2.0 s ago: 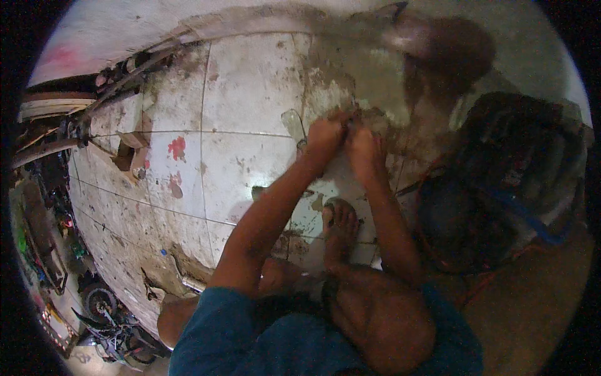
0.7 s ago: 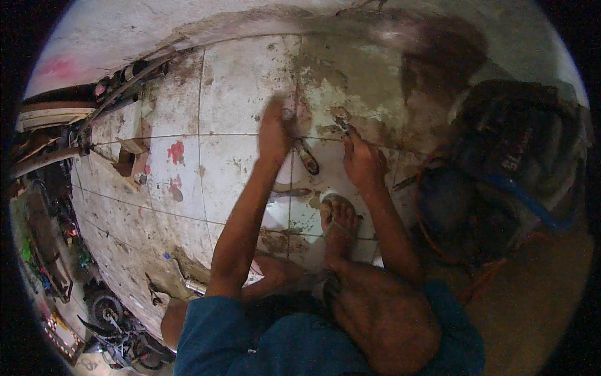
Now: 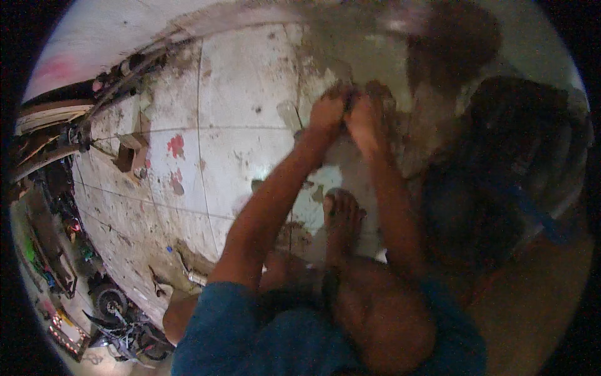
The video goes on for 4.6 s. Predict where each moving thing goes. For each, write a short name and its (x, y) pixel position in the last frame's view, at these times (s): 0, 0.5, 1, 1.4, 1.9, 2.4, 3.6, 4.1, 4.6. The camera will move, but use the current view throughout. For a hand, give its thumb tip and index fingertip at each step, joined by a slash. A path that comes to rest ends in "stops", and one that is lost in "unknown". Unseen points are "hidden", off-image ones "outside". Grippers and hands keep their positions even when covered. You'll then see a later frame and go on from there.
scraper with orange-brown handle: (349, 102) (349, 115) (345, 99) (348, 114) (344, 100) (344, 98) (339, 98) (350, 134) (355, 131)
left hand: (347, 107)/(352, 89) (347, 115)/(354, 96) (342, 104)/(346, 86) (340, 111)/(344, 91) (339, 106)/(344, 80) (340, 104)/(344, 78) (333, 103)/(337, 77) (336, 87)/(347, 69) (345, 73)/(348, 61)
right hand: (346, 112)/(352, 104) (349, 107)/(358, 94) (343, 113)/(351, 107) (349, 113)/(351, 108) (349, 104)/(352, 97) (340, 109)/(346, 102) (340, 101)/(343, 94) (352, 143)/(355, 128) (356, 141)/(358, 126)

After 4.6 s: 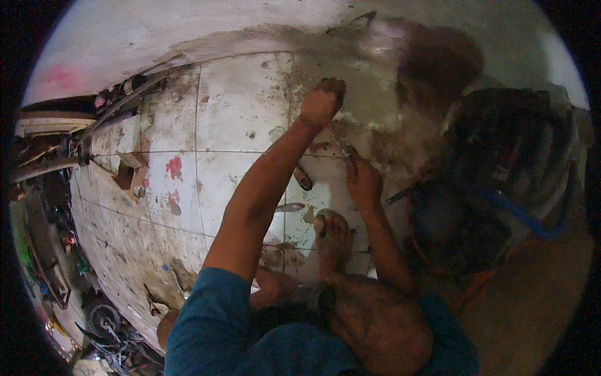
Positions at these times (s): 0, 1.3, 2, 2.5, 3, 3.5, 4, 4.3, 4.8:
putty knife with black and yellow handle: (291, 160) (291, 160) (319, 165) (336, 127) (331, 123) (329, 122) (336, 120) (337, 122) (333, 120)
scraper with orange-brown handle: (348, 153) (361, 146) (373, 167) hidden hidden hidden hidden hidden hidden
left hand: (340, 98)/(343, 86) (257, 121)/(261, 110) (313, 168)/(318, 144) (340, 131)/(335, 106) (340, 139)/(334, 118) (339, 141)/(332, 115) (346, 137)/(342, 111) (343, 145)/(339, 115) (338, 136)/(334, 111)
right hand: (350, 163)/(352, 148) (358, 161)/(365, 147) (321, 174)/(326, 148) (340, 120)/(345, 110) (335, 132)/(338, 124) (333, 125)/(339, 123) (340, 118)/(347, 119) (339, 125)/(346, 128) (335, 123)/(343, 124)

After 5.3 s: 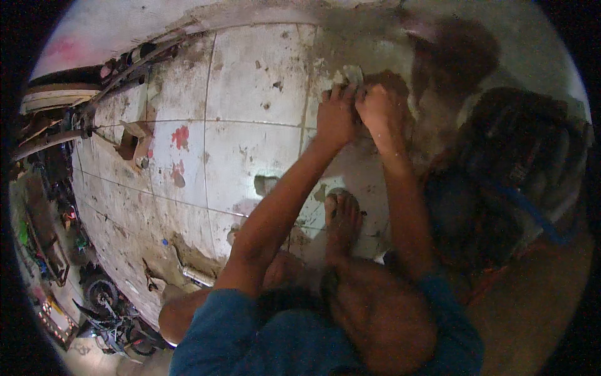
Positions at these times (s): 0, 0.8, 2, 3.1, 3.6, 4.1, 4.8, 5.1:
putty knife with black and yellow handle: (355, 96) (350, 101) (346, 93) (330, 90) (347, 126) (352, 129) (323, 73) (343, 130)
left hand: (358, 112)/(356, 85) (351, 112)/(348, 89) (352, 106)/(339, 79) (341, 104)/(335, 84) (341, 123)/(341, 101) (353, 125)/(351, 106) (332, 85)/(327, 70) (343, 133)/(341, 111)
right hand: (360, 95)/(368, 97) (355, 97)/(364, 98) (343, 90)/(351, 94) (333, 97)/(343, 93) (343, 110)/(350, 107) (353, 118)/(358, 115) (333, 82)/(337, 80) (345, 124)/(347, 118)

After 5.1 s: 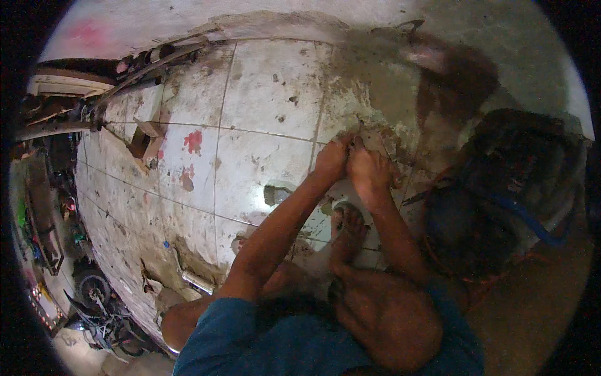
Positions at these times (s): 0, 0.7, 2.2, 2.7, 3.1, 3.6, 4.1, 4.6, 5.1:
putty knife with black and yellow handle: (352, 143) (243, 151) (281, 188) (279, 188) (285, 188) (285, 189) (286, 190) (283, 187) (276, 178)
flat paintbrush: (287, 196) (290, 197) (346, 52) (340, 93) (356, 87) (338, 55) (321, 77) (306, 107) (297, 146)
left hand: (352, 146)/(351, 125) (254, 147)/(250, 141) (290, 183)/(286, 180) (289, 183)/(284, 176) (297, 185)/(290, 178) (300, 186)/(293, 178) (298, 188)/(292, 179) (295, 189)/(285, 177) (286, 184)/(276, 166)
right hand: (355, 137)/(357, 131) (311, 204)/(311, 189) (333, 65)/(345, 67) (333, 101)/(340, 93) (339, 100)/(345, 87) (324, 67)/(331, 65) (324, 78)/(328, 74) (305, 125)/(300, 102) (378, 163)/(384, 143)

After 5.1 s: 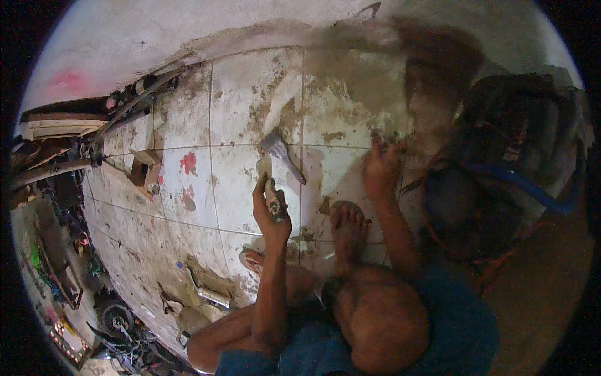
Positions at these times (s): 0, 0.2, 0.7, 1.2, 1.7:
putty knife with black and yellow handle: (269, 188) (305, 177) (357, 150) (350, 130) (348, 127)
scraper with orange-brown handle: (380, 150) (391, 165) (382, 146) (368, 126) (362, 120)
left hand: (280, 193)/(268, 177) (308, 184)/(298, 161) (363, 163)/(361, 138) (357, 139)/(355, 118) (358, 133)/(355, 112)
right hand: (371, 158)/(373, 137) (380, 174)/(385, 156) (374, 162)/(381, 150) (359, 124)/(360, 121) (357, 123)/(363, 117)

